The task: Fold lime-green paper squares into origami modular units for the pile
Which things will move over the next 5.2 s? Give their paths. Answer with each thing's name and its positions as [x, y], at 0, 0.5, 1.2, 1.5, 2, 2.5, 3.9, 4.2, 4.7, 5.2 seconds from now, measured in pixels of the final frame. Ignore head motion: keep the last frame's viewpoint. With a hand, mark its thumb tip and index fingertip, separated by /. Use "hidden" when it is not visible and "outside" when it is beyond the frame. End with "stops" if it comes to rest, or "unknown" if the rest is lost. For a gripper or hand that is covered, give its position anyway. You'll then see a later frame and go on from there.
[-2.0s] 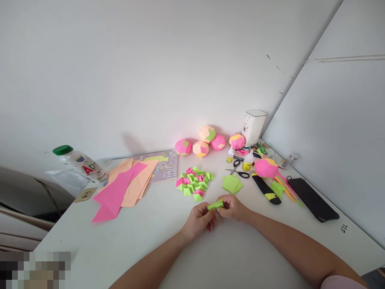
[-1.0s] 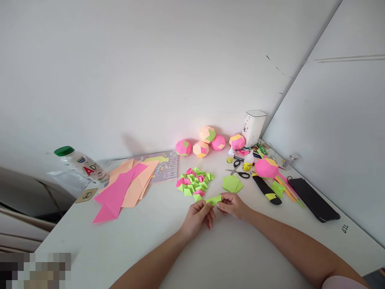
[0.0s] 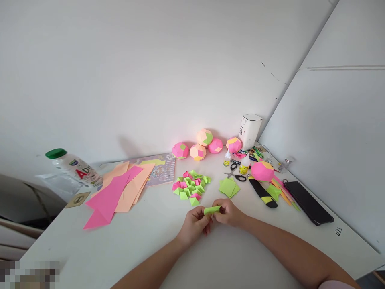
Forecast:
left hand: [212, 212]/[209, 220] [208, 208]/[205, 215] [206, 207]/[204, 212] [208, 209]/[198, 209] [207, 207]/[207, 201] [210, 214]/[211, 218] [204, 206]/[202, 206] [205, 203]/[205, 208] [207, 206]/[210, 209] [211, 210]/[210, 213]
right hand: [215, 216]/[216, 216] [213, 210]/[215, 208] [215, 209]/[216, 210] [213, 214]/[214, 214] [217, 200]/[219, 202] [215, 200]/[215, 201] [215, 211]/[208, 206] [212, 215]/[209, 214] [213, 208]/[214, 211] [214, 207]/[214, 211]

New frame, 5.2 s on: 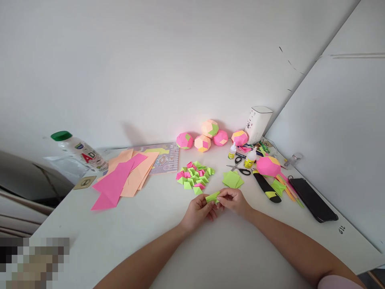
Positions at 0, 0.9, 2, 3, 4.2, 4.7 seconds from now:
right hand: [218, 198]/[218, 202] [218, 198]/[217, 188] [216, 198]/[217, 203] [215, 199]/[218, 203] [217, 205]/[218, 205] [220, 196]/[223, 200]

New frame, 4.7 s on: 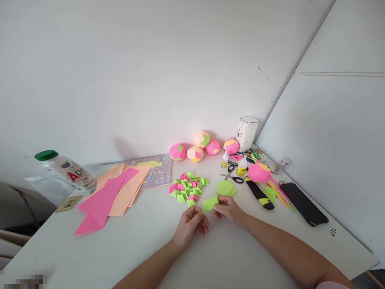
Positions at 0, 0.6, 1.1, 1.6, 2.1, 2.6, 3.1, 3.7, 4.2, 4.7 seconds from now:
lime-green origami paper: [210, 203] [206, 206] [207, 204] [211, 209] [210, 217] stops
left hand: [204, 211]/[201, 216] [204, 210]/[197, 213] [204, 210]/[200, 208] [209, 217]/[210, 215] [208, 217]/[202, 210] [207, 218]/[211, 209] [207, 215]/[210, 206] [209, 215]/[211, 210] stops
right hand: [213, 207]/[216, 210] [211, 210]/[216, 211] [215, 208]/[214, 201] [210, 210]/[211, 211] [213, 218]/[216, 217] [211, 218]/[217, 216] [209, 214]/[214, 216] [210, 210]/[211, 208] [210, 211]/[212, 211] [209, 212]/[209, 212]

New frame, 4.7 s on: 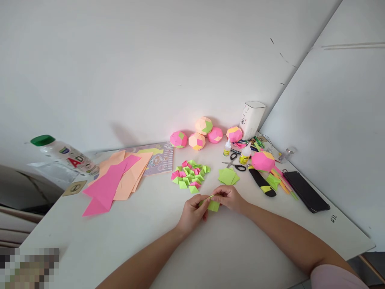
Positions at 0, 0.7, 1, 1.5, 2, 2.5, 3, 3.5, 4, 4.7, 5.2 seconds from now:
left hand: [210, 199]/[214, 199] [209, 198]/[209, 201] [213, 201]/[212, 203] [211, 198]/[209, 195] [210, 197]/[209, 199] [210, 197]/[207, 199] [208, 195]/[204, 200] [203, 192]/[202, 196] [211, 200]/[206, 203] [210, 200]/[205, 202] [201, 192]/[199, 198]

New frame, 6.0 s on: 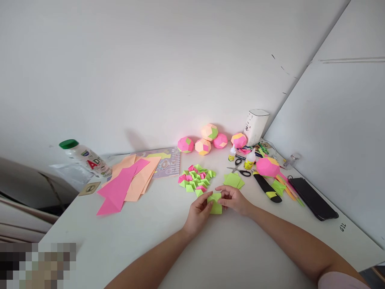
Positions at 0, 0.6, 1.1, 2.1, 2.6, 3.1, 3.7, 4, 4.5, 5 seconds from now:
left hand: [213, 202]/[213, 193] [215, 204]/[216, 195] [215, 205]/[215, 195] [216, 205]/[220, 203] [216, 205]/[220, 204] [216, 204]/[219, 205] [216, 202]/[217, 203] [217, 203]/[217, 206] [216, 203]/[216, 207] [213, 200]/[212, 206]
right hand: [218, 201]/[215, 190] [219, 203]/[221, 202] [219, 205]/[220, 202] [219, 202]/[219, 200] [220, 202]/[221, 201] [221, 198]/[221, 201] [219, 201]/[219, 202] stops

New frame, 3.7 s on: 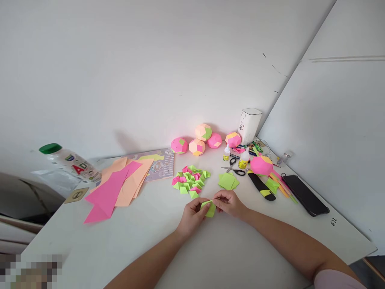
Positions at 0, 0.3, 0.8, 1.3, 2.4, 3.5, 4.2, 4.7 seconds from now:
left hand: [210, 203]/[211, 204] [211, 204]/[211, 207] [210, 203]/[211, 208] [207, 201]/[206, 207] [206, 203]/[204, 207] [206, 199]/[205, 204] [200, 195]/[205, 200] [208, 201]/[213, 199]

